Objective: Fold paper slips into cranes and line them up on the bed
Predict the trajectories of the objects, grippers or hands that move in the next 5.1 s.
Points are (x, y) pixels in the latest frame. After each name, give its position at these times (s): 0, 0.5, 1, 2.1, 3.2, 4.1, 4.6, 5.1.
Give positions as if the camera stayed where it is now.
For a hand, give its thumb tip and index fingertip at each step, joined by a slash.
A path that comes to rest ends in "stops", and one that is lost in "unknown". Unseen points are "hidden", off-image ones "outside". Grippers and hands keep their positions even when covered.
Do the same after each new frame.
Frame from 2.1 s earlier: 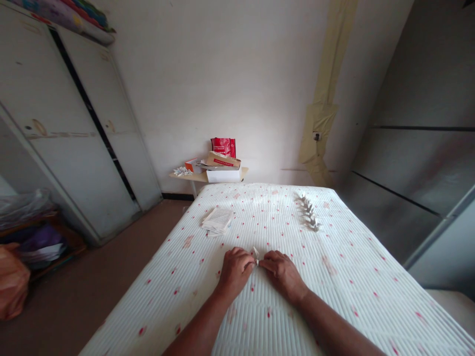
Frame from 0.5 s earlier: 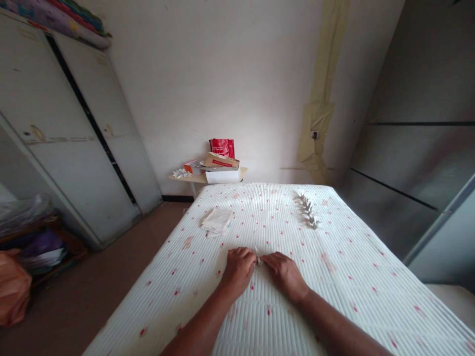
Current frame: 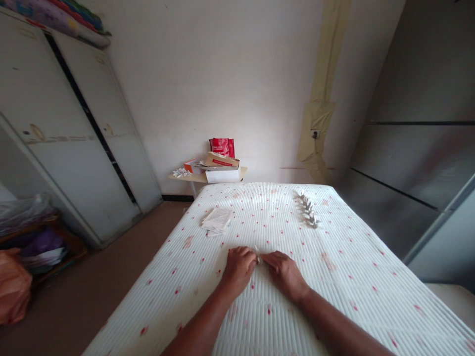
left hand: (253, 261)/(256, 265) (242, 268)/(253, 264) (246, 269)/(257, 268) (244, 265)/(255, 265) (248, 261)/(252, 259) (251, 264)/(253, 258) stops
right hand: (274, 264)/(260, 261) (271, 266)/(260, 265) (267, 267)/(260, 266) (261, 265)/(258, 265) (280, 263)/(271, 261) (268, 261)/(263, 256) (265, 257)/(261, 258) (265, 257)/(261, 260)

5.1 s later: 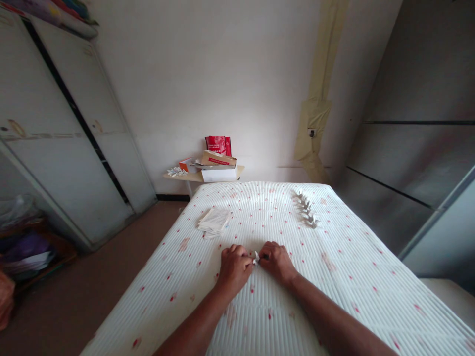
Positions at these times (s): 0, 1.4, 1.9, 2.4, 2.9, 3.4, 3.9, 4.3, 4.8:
right hand: (263, 258)/(260, 262) (273, 258)/(264, 250) (262, 257)/(254, 252) (260, 256)/(257, 259) (260, 254)/(259, 260) (259, 262)/(258, 262) (262, 258)/(258, 263) (262, 260)/(257, 263) (262, 259)/(258, 253)

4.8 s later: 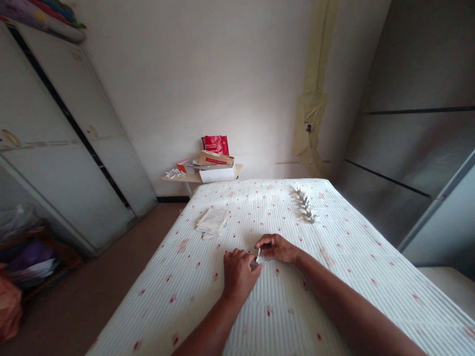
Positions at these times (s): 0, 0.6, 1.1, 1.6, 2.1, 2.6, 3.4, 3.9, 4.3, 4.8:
left hand: (257, 264)/(255, 265) (244, 266)/(251, 256) (253, 261)/(257, 262) (254, 261)/(257, 257) (254, 260)/(257, 261) (254, 260)/(257, 261) (253, 260)/(256, 258) (249, 266)/(252, 263) (231, 269)/(233, 266) (232, 270)/(232, 267)
right hand: (261, 256)/(257, 251) (280, 256)/(280, 254) (276, 267)/(267, 263) (272, 264)/(266, 260) (263, 259)/(266, 262) (265, 260)/(267, 264) (276, 256)/(269, 251) (275, 263)/(267, 256) (264, 289)/(258, 264) (254, 291)/(255, 259)

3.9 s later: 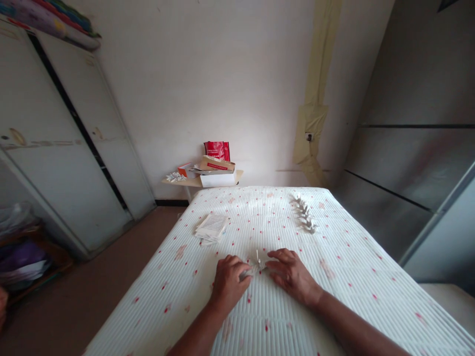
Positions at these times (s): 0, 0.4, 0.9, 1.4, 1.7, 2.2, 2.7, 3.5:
white paper crane: (259, 264) (258, 265) (258, 267) (305, 242) (314, 238) (311, 237) stops
left hand: (247, 277)/(251, 273) (229, 278)/(231, 276) (230, 279)/(230, 276) stops
right hand: (274, 274)/(266, 267) (262, 302)/(256, 274) (252, 303)/(254, 269) (294, 262)/(301, 244) (304, 251)/(312, 238) (302, 251)/(310, 239) stops

